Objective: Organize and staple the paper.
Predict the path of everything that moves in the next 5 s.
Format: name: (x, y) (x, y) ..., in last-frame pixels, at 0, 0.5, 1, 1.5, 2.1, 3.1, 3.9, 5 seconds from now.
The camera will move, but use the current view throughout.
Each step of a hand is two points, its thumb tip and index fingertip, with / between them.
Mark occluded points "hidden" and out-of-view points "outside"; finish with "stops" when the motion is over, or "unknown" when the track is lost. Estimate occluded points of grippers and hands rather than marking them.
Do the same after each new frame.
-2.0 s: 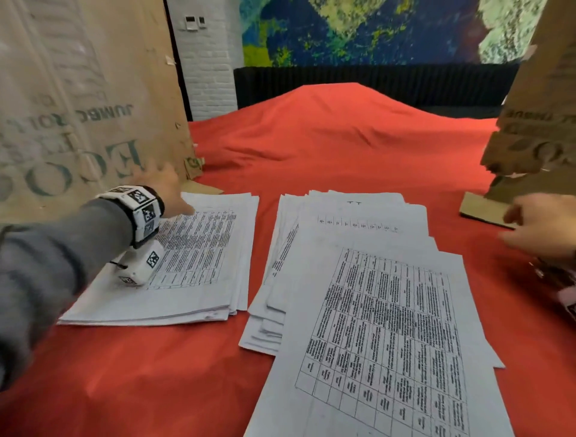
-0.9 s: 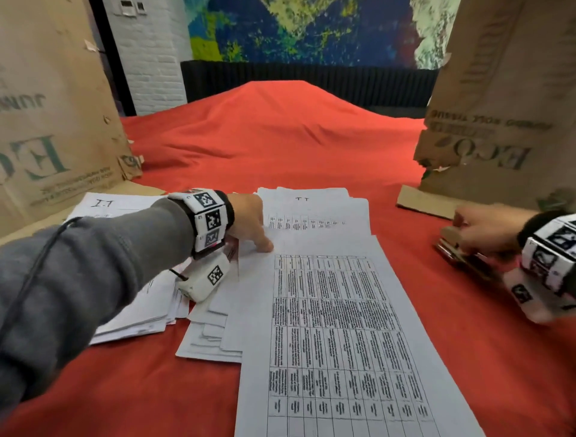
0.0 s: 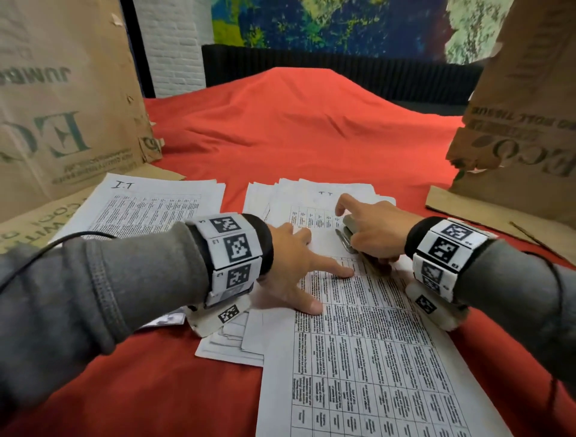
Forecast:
beige metal stapler: (362, 245) (358, 242) (343, 257) (333, 254) (322, 235) (311, 246) (314, 221) (449, 272)
set of printed table sheets: (369, 342) (370, 339) (373, 345) (373, 342) (369, 335) (373, 345) (368, 329) (358, 335)
left hand: (329, 307)/(354, 265) (324, 311)/(349, 260) (295, 311)/(323, 260) (293, 312)/(321, 263) (293, 309)/(322, 261) (294, 308)/(323, 276) (291, 303)/(322, 268) (395, 215)/(395, 213)
right hand: (350, 234)/(344, 221) (357, 235)/(343, 243) (343, 248)/(323, 248) (326, 255)/(317, 240) (306, 215)/(306, 201) (302, 238)/(295, 225) (303, 201)/(300, 187) (434, 262)/(419, 244)

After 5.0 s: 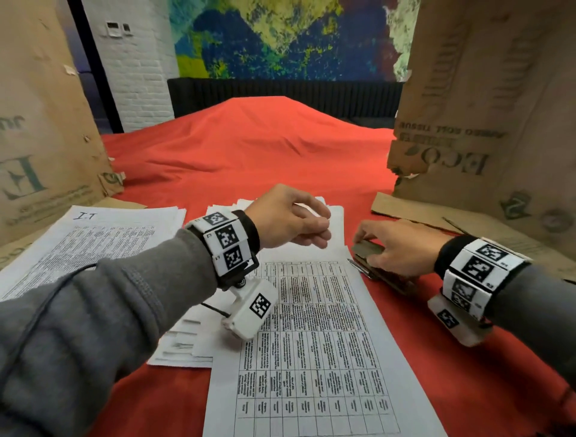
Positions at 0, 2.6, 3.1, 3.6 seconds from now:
beige metal stapler: (382, 266) (398, 240) stops
set of printed table sheets: (311, 333) (311, 339) (301, 288) (293, 109)
left hand: (326, 221)/(326, 219) (292, 290)/(273, 245) (258, 215)/(245, 210) (212, 141)/(213, 136)
right hand: (368, 258)/(355, 245) (415, 257)/(416, 255) (403, 241)/(406, 230) (375, 121)/(378, 108)

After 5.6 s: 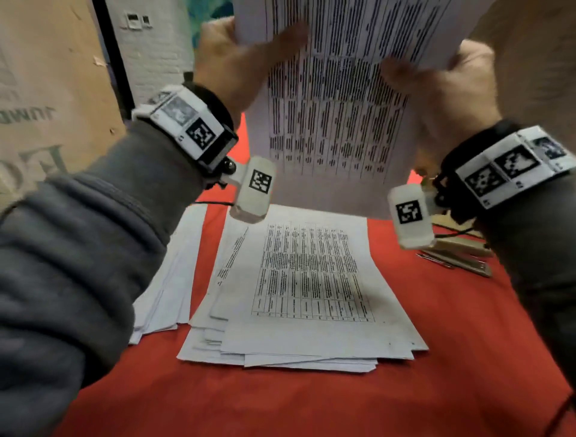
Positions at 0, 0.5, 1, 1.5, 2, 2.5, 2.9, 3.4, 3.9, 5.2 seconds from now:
beige metal stapler: (457, 254) (457, 254) (457, 254) (450, 216) (367, 1) (334, 27) (327, 33) (410, 151) (443, 255) (360, 266)
set of printed table sheets: (337, 86) (333, 130) (331, 167) (322, 207) (347, 215) (342, 219) (342, 224) (267, 213) (103, 271) (119, 255)
set of printed table sheets: (311, 275) (311, 275) (311, 275) (311, 275) (311, 275) (311, 275) (311, 275) (311, 275) (311, 275) (349, 329)
left hand: (303, 30)/(288, 29) (302, 113)/(289, 130) (306, 112)/(293, 133) (296, 160)/(294, 167) (336, 164)/(320, 185) (339, 168)/(311, 196) (326, 182)/(305, 202) (241, 156)/(241, 164) (112, 232)/(80, 239) (298, 265)/(301, 239)
right hand: (380, 73)/(390, 52) (363, 138)/(367, 122) (375, 158)/(368, 157) (426, 208)/(438, 219) outside outside/(348, 25) outside/(346, 32) (390, 120)/(400, 138) (420, 248)/(437, 247) (343, 242)/(339, 240)

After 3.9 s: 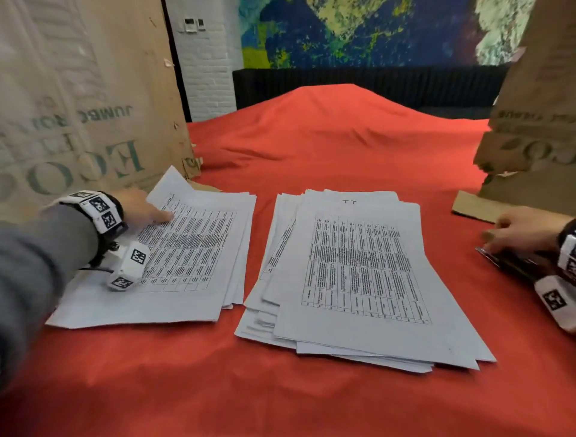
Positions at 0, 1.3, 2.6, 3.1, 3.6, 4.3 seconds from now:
beige metal stapler: (515, 259) (421, 261) (392, 235) (378, 240) (375, 236) (359, 226)
set of printed table sheets: (171, 250) (188, 233) stops
set of printed table sheets: (364, 272) (398, 338) (409, 336) stops
left hand: (175, 217)/(149, 223) (346, 258)/(350, 233) (355, 293)/(375, 261) (352, 293)/(372, 263) stops
right hand: (482, 251)/(504, 250) (395, 238)/(390, 236) (369, 231)/(368, 220) (359, 237)/(349, 236) (364, 234)/(352, 238) (351, 224)/(341, 232)

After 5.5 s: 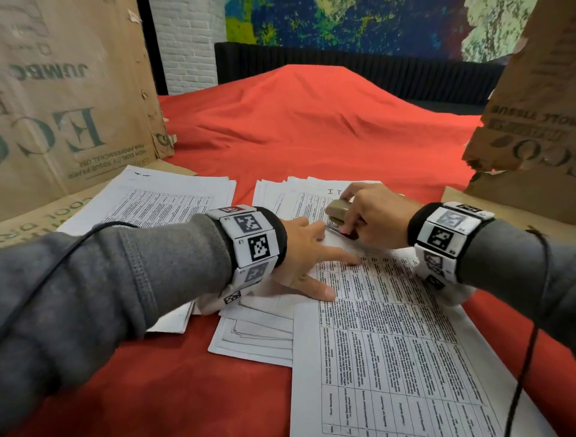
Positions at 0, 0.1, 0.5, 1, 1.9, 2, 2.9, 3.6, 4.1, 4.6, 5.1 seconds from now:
beige metal stapler: (347, 219) (345, 221) (339, 219) (361, 204) (348, 246) (346, 244) (374, 223) (485, 240) (534, 276) (547, 292) (547, 292)
set of printed table sheets: (392, 338) (394, 337) (406, 338) (401, 334) (400, 338) (401, 338) (405, 346) stops
left hand: (337, 296)/(359, 254) (337, 296)/(358, 250) (342, 295)/(352, 246) (345, 297)/(360, 243) (323, 305)/(346, 259) (323, 306)/(346, 259) (336, 261)/(329, 243) (442, 239)/(437, 234) (427, 222)/(426, 224) (468, 237)/(475, 234) (490, 249)/(502, 254)
right hand: (355, 228)/(340, 236) (352, 233)/(338, 242) (346, 240)/(349, 236) (363, 212)/(349, 218) (347, 244)/(340, 253) (348, 240)/(338, 251) (370, 214)/(356, 224) (464, 234)/(439, 233) (509, 258)/(494, 236) (481, 245)/(471, 213) (493, 248)/(496, 234)

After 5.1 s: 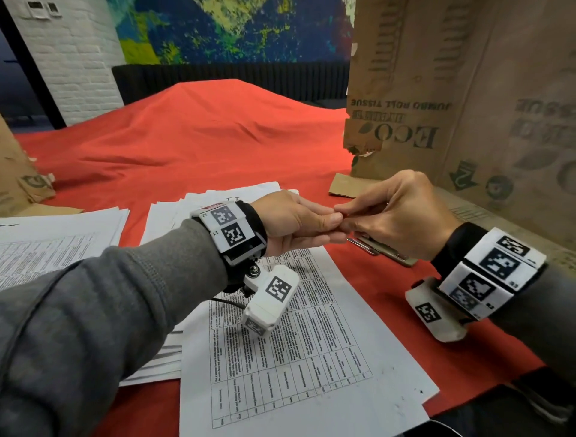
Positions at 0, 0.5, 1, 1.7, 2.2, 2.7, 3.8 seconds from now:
left hand: (338, 221)/(348, 224) (343, 209)/(353, 220) (326, 215)/(328, 223) (271, 257)/(264, 249) (268, 290)/(266, 252) (236, 289)/(235, 238) (238, 283)/(227, 239)
right hand: (340, 220)/(337, 209) (352, 211)/(352, 215) (364, 232)/(365, 234) (368, 259)/(370, 261) (453, 303)/(479, 303) outside (429, 240)/(424, 229)

